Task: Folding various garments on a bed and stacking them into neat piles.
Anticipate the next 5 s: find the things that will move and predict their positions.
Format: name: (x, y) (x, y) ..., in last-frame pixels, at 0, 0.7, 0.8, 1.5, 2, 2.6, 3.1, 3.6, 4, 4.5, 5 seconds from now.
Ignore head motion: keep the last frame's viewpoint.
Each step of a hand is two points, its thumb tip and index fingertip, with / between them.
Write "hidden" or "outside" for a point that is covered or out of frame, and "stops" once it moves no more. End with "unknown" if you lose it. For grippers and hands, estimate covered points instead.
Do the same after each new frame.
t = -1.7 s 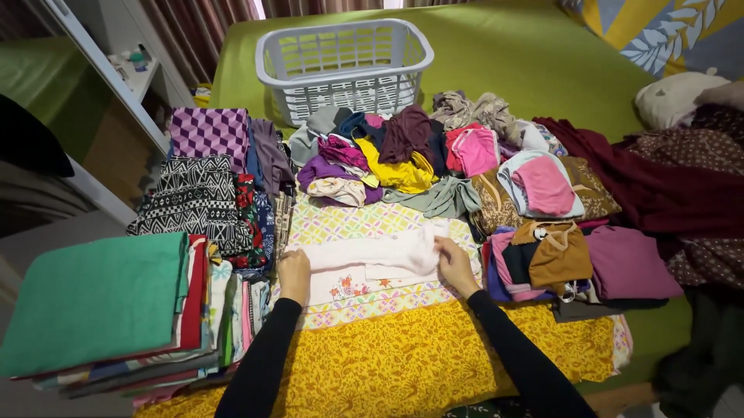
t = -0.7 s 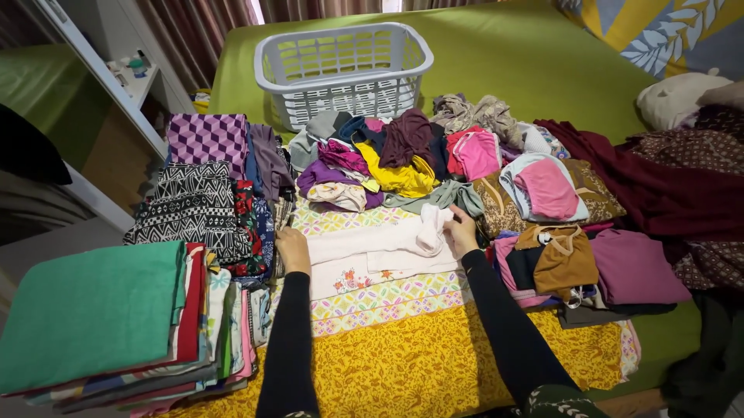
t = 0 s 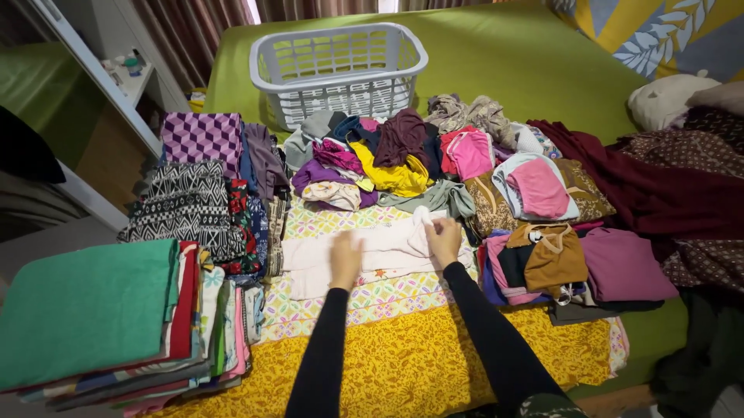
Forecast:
pale pink floral print shirt: (372, 253) (365, 255) (363, 255) (362, 258) (365, 257) (361, 258) (364, 253) (345, 259) (341, 260) (404, 243) (362, 258)
left hand: (363, 240)/(351, 233) (389, 275)/(377, 259) (391, 275)/(383, 256) (367, 266)/(356, 247) (326, 253)/(321, 241) (412, 268)/(388, 237) (331, 235)/(357, 229) (326, 258)/(323, 246) (370, 256)/(358, 236) (333, 249)/(331, 248) (352, 248)/(343, 251)
right hand: (426, 224)/(433, 221) (432, 237)/(423, 222) (432, 236)/(422, 223) (424, 221)/(423, 209) (413, 237)/(429, 218) (420, 233)/(429, 230) (384, 221)/(382, 213) (367, 255)/(370, 234) (378, 263)/(377, 240) (437, 231)/(430, 205) (370, 243)/(371, 225)

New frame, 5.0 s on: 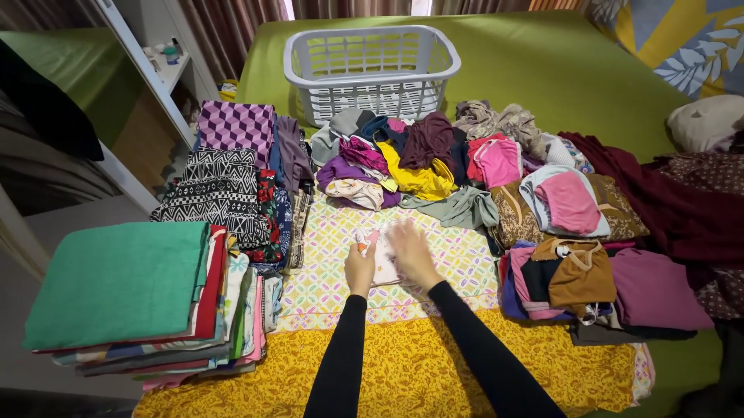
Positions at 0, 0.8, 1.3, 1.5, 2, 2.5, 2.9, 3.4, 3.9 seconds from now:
pale pink floral print shirt: (382, 255) (394, 255) (343, 223) (236, 224) (149, 291) (146, 294) (110, 303) (117, 292) (117, 292)
cream patterned underwear: (355, 192) (355, 192) (355, 192) (355, 192) (355, 192) (355, 192) (355, 192) (384, 223) (405, 259)
left hand: (373, 245)/(363, 247) (383, 253)/(365, 234) (319, 223)/(307, 210) (185, 223)/(171, 208) (97, 274)/(70, 252) (183, 276)/(148, 242) (180, 262)/(136, 232) (322, 244)/(298, 203) (390, 241)/(380, 232)
right hand: (392, 242)/(393, 224) (406, 240)/(397, 245) (376, 214)/(359, 213) (280, 223)/(261, 216) (183, 283)/(177, 255) (244, 261)/(242, 230) (374, 228)/(374, 211) (391, 199)/(393, 194) (451, 220)/(453, 212)

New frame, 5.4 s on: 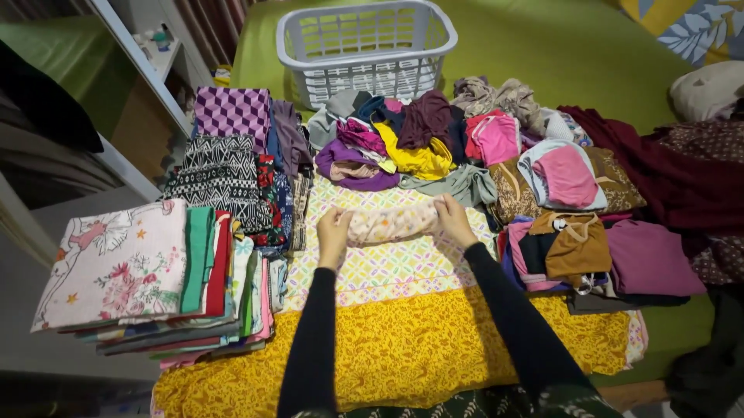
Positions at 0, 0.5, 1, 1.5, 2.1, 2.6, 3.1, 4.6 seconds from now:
cream patterned underwear: (392, 223) (383, 223) (386, 218) (418, 221) (613, 159) (630, 138) (576, 160) (580, 169)
maroon underwear: (425, 120) (425, 120) (425, 120) (425, 120) (425, 120) (425, 120) (425, 120) (410, 214)
left hand: (353, 214)/(355, 214) (376, 237)/(366, 213) (383, 238)/(379, 213) (422, 233)/(413, 206) (381, 238)/(366, 218) (380, 235)/(365, 214) (377, 234)/(361, 211) (405, 209)/(390, 182)
right hand: (435, 201)/(438, 205) (389, 238)/(401, 203) (395, 219)/(389, 207) (430, 218)/(413, 211) (583, 178)/(588, 147) (647, 118)/(654, 110) (579, 153)/(587, 137) (424, 151)/(421, 143)

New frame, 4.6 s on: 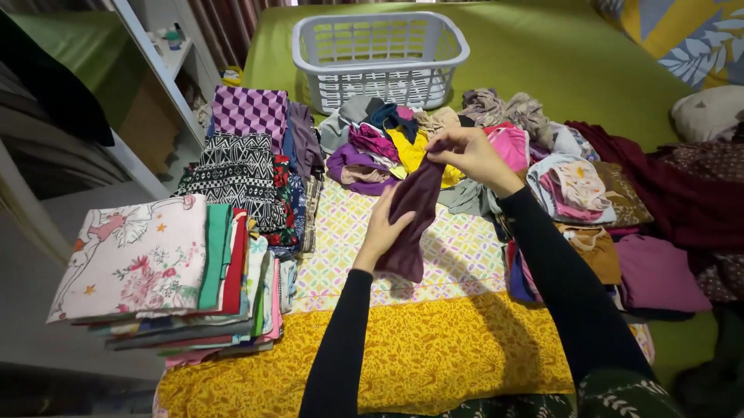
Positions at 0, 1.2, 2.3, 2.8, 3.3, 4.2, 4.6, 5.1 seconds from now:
maroon underwear: (413, 218) (393, 258) (393, 226) (402, 234) (412, 240) (397, 247) stops
left hand: (410, 213)/(397, 186) (334, 286)/(331, 288) (382, 253)/(357, 221) (359, 216)/(354, 214) (368, 234)/(352, 223) (378, 239)/(366, 236) (379, 210)/(374, 211) (379, 233)/(368, 218)
right hand: (433, 157)/(430, 150) (472, 272)/(471, 265) (410, 246)/(425, 211) (443, 212)/(445, 212) (451, 216)/(461, 230) (414, 225)/(420, 236) (423, 220)/(426, 230) (424, 235)/(421, 229)

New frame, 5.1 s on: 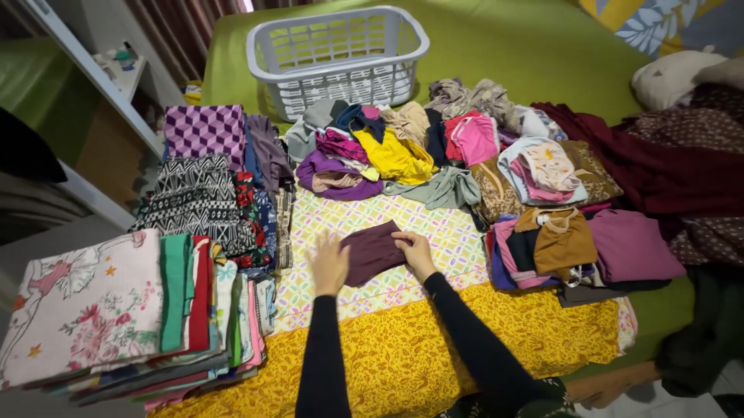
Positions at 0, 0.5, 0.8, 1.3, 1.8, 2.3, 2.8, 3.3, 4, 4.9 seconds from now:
maroon underwear: (371, 252) (377, 249) (494, 162) (541, 162) stops
yellow and navy garment: (395, 158) (395, 158) (395, 158) (395, 158) (395, 158) (388, 150) (390, 199) (358, 238) (339, 258) (380, 247)
left hand: (348, 246)/(335, 231) (334, 250)/(331, 237) (334, 251)/(329, 239) (337, 252)/(325, 234) (338, 251)/(324, 232) (334, 249)/(320, 232) (388, 240)/(366, 205) (307, 229)/(303, 230) (387, 227)/(381, 223) (366, 184)/(368, 183)
right hand: (395, 241)/(392, 234) (389, 231)/(383, 227) (519, 145)/(511, 142) (559, 171)/(557, 167) (427, 165)/(425, 160) (413, 133)/(411, 124) (405, 145)/(392, 111) (406, 205)/(409, 198) (390, 224)/(385, 224) (409, 225)/(399, 217)

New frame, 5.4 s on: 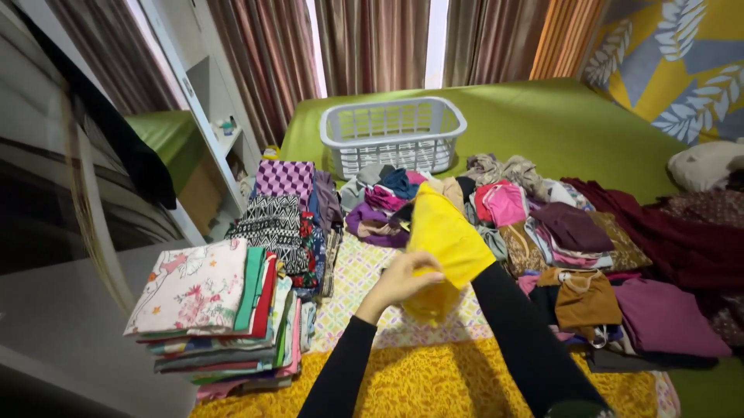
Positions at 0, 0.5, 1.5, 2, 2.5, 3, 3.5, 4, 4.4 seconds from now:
yellow and navy garment: (439, 250) (442, 257) (448, 281) (413, 230) (427, 256) (408, 249) (403, 261) (406, 258) (398, 264)
left hand: (442, 282)/(441, 283) (421, 282)/(444, 263) (434, 275)/(449, 273) (333, 229)/(346, 219) (398, 245)/(412, 237) (413, 228)/(412, 220) (397, 221)/(404, 219) (408, 227)/(413, 217) (407, 253)/(406, 235)
right hand: (393, 206)/(390, 194) (445, 240)/(440, 225) (440, 225)/(431, 213) (500, 196)/(482, 188) (437, 229)/(443, 195) (441, 220)/(442, 209) (420, 233)/(430, 238) (438, 207)/(437, 207) (437, 212)/(430, 204)

